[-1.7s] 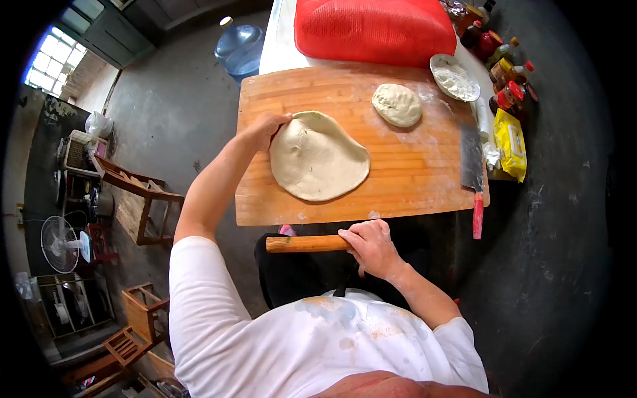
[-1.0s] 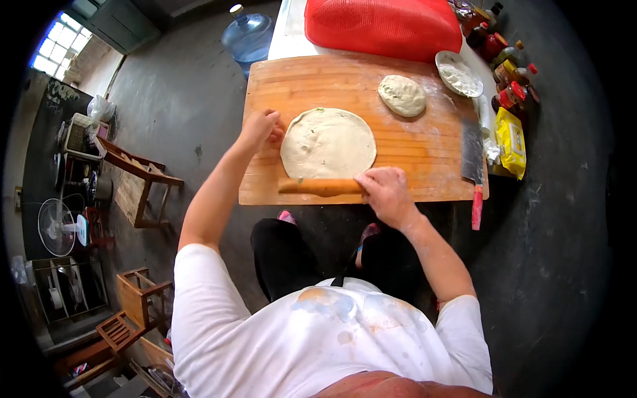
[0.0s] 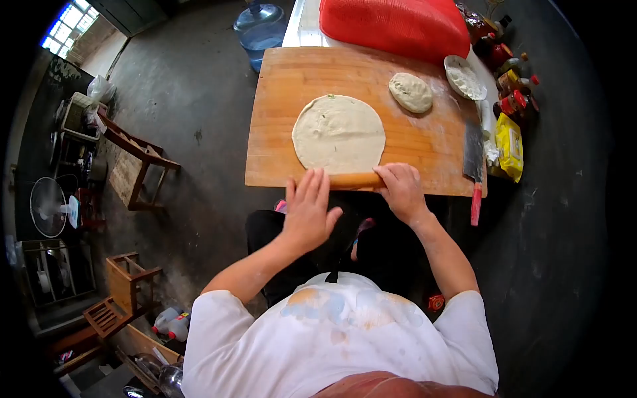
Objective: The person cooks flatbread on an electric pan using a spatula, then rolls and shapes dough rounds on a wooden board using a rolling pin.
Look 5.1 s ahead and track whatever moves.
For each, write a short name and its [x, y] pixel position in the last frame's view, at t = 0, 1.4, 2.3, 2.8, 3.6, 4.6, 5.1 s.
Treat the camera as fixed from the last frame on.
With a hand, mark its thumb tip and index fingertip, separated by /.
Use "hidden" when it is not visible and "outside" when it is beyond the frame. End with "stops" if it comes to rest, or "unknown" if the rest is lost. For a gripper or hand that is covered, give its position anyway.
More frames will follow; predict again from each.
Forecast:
wooden rolling pin: [348, 180] [397, 104] [396, 111] [396, 111] [345, 147] [343, 108] [342, 95]
left hand: [336, 209]/[326, 177] [320, 101]/[307, 96] [311, 127]/[311, 127] [311, 131]/[304, 116] [315, 119]/[295, 96] [326, 71]/[307, 52] [323, 72]/[312, 68]
right hand: [378, 188]/[377, 171] [413, 131]/[423, 117] [325, 128]/[334, 106] [380, 150]/[386, 129] [374, 157]/[379, 133] [367, 92]/[384, 76] [358, 109]/[366, 88]

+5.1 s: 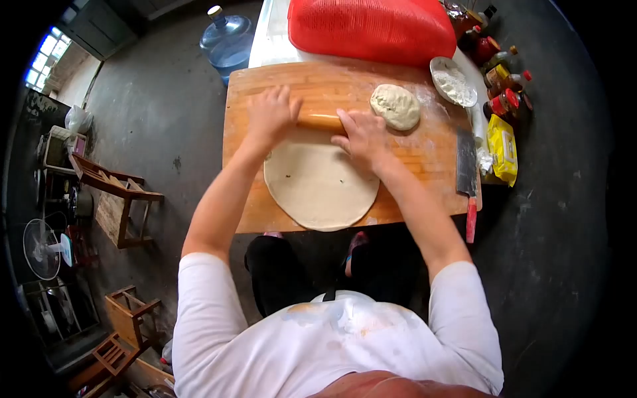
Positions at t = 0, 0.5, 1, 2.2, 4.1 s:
flat round of raw dough: [321, 179] [321, 179] [321, 179] [399, 244] [269, 124]
wooden rolling pin: [318, 121] [361, 164] [381, 127] [438, 147] [438, 147]
left hand: [296, 95]/[284, 90] [344, 152]/[334, 123] [351, 109]/[336, 80] [437, 277]/[430, 268] [150, 303]/[155, 308]
right hand: [338, 134]/[345, 109] [389, 168]/[396, 153] [406, 152]/[415, 131] [419, 225]/[399, 197] [442, 244]/[445, 246]

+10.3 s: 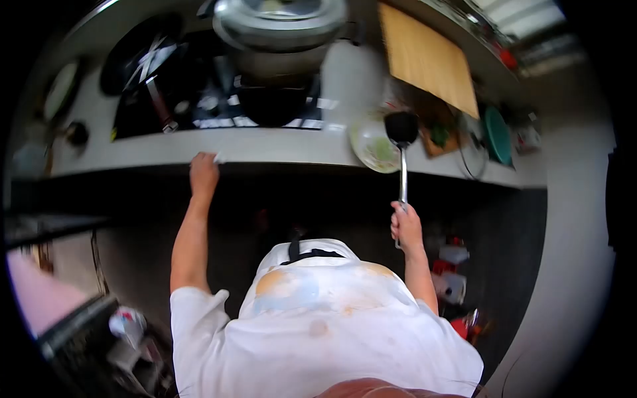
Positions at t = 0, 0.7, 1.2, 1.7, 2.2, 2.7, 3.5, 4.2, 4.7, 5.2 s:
metal spatula: [403, 171] [314, 255] outside outside outside [165, 397] [165, 389] [168, 392] stops
crumpled white tissue: [217, 159] [254, 374] outside outside outside outside [180, 390] [186, 389] [191, 388] outside
left hand: [212, 163]/[214, 157] [252, 363]/[239, 357] outside outside outside outside [181, 386]/[180, 385] [187, 385]/[186, 384] [191, 385]/[192, 384] [183, 397]/[180, 396]
right hand: [397, 207]/[392, 207] [361, 241]/[358, 246] [328, 381]/[327, 381] outside outside [177, 396]/[179, 397] [181, 393]/[182, 393] stops

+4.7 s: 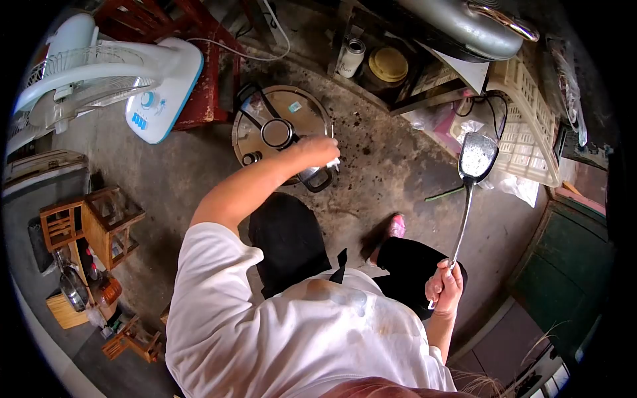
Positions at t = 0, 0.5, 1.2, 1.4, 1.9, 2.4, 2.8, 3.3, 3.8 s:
metal spatula: [466, 211] [462, 208] [459, 212] [463, 216] [503, 212] [578, 241] [580, 81] [556, 50] [552, 61]
crumpled white tissue: [333, 161] [362, 144] [423, 207] [387, 158] hidden hidden hidden hidden hidden
grey electric pan lid: [453, 22] [453, 22] [453, 22] [453, 22] outside hidden hidden hidden hidden
left hand: [327, 153]/[325, 154] [347, 145]/[352, 134] [386, 222]/[422, 178] [385, 131]/[398, 143] [507, 30]/[483, 10] unknown
right hand: [449, 268]/[442, 265] [447, 266]/[439, 263] [443, 270]/[435, 268] [446, 273]/[438, 271] [479, 282]/[472, 279] [559, 318]/[552, 314] [597, 183]/[597, 144] [585, 104]/[575, 95] [591, 117]/[577, 116]

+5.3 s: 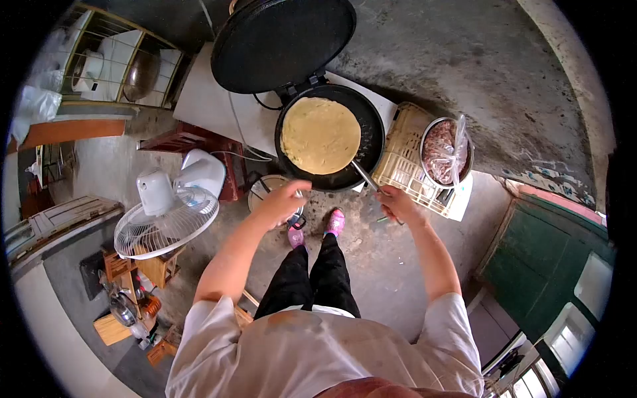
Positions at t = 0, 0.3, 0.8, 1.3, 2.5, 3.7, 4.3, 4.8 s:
metal spatula: [363, 174] [358, 186] [399, 177] [373, 182] [380, 183] [373, 205] [349, 160] [377, 182]
crumpled white tissue: hidden hidden hidden [334, 186] [228, 269] [220, 281] [192, 380] outside
yellowish cooked flatbread: [320, 135] [321, 135] [358, 109] [321, 144] [318, 172] [280, 234] [223, 286] [162, 364]
left hand: [305, 198]/[306, 184] [325, 165]/[320, 140] [369, 153]/[357, 124] [332, 172]/[333, 173] [222, 256]/[224, 236] [215, 268]/[217, 245] [195, 378]/[167, 321] outside/[157, 375]
right hand: [377, 195]/[375, 199] [371, 211]/[367, 211] [411, 222]/[412, 204] [390, 230]/[392, 214] [410, 226]/[404, 203] [398, 248]/[395, 226] [367, 204]/[366, 187] [402, 224]/[400, 203]

